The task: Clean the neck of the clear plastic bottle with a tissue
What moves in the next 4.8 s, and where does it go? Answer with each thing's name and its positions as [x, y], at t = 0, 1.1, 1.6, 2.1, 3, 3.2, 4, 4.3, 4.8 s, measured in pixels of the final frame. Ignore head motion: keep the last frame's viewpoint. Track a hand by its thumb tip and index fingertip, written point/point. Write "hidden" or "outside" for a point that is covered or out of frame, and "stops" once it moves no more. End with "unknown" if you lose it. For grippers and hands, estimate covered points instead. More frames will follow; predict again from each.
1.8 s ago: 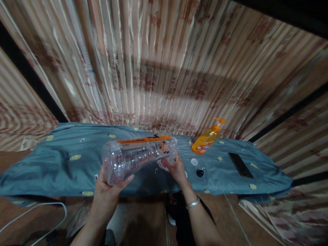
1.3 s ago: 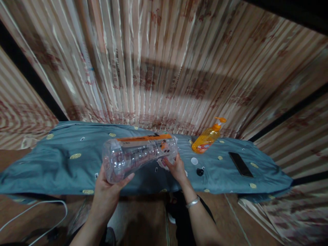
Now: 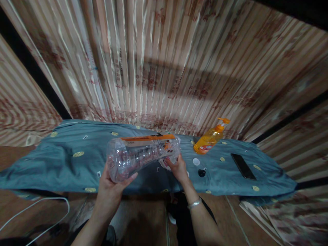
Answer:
right hand: [166, 158]/[171, 152] [166, 158]/[171, 152] [165, 158]/[171, 152] [165, 159]/[171, 152] [164, 160]/[175, 148] [164, 160]/[178, 147] unknown

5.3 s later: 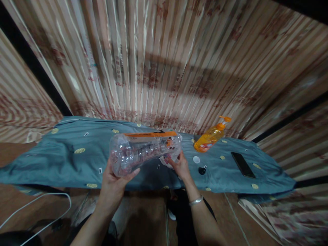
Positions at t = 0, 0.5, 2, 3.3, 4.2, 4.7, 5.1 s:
clear plastic bottle with orange label: [144, 150] [144, 150] [144, 150] [144, 145] [147, 141] [148, 140] [148, 138]
left hand: [140, 165]/[123, 149] [141, 167]/[124, 150] [140, 165]/[123, 149] [141, 162]/[125, 148] [146, 159]/[130, 148] [146, 155]/[130, 151] [147, 153]/[128, 141]

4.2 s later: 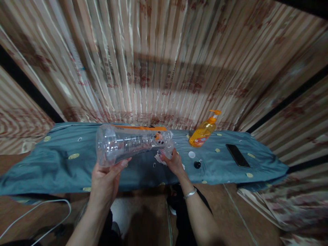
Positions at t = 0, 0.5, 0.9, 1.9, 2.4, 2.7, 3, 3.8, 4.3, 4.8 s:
clear plastic bottle with orange label: [133, 141] [133, 140] [134, 138] [137, 132] [138, 129] [138, 128] [137, 126] [137, 122] [138, 119] [138, 117]
left hand: [132, 158]/[117, 150] [130, 155]/[117, 153] [130, 153]/[114, 143] [133, 147]/[119, 144] [133, 144]/[121, 147] [134, 141]/[121, 142] [132, 140]/[120, 141] [132, 135]/[117, 137] [134, 134]/[118, 132] [135, 133]/[118, 128]

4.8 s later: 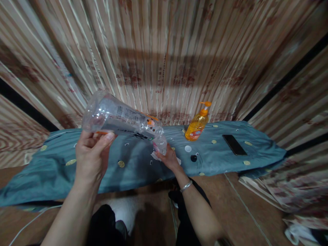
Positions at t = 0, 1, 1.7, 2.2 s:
left hand: [119, 133]/[103, 130] [121, 128]/[107, 124] [121, 128]/[107, 124] [122, 126]/[107, 121]

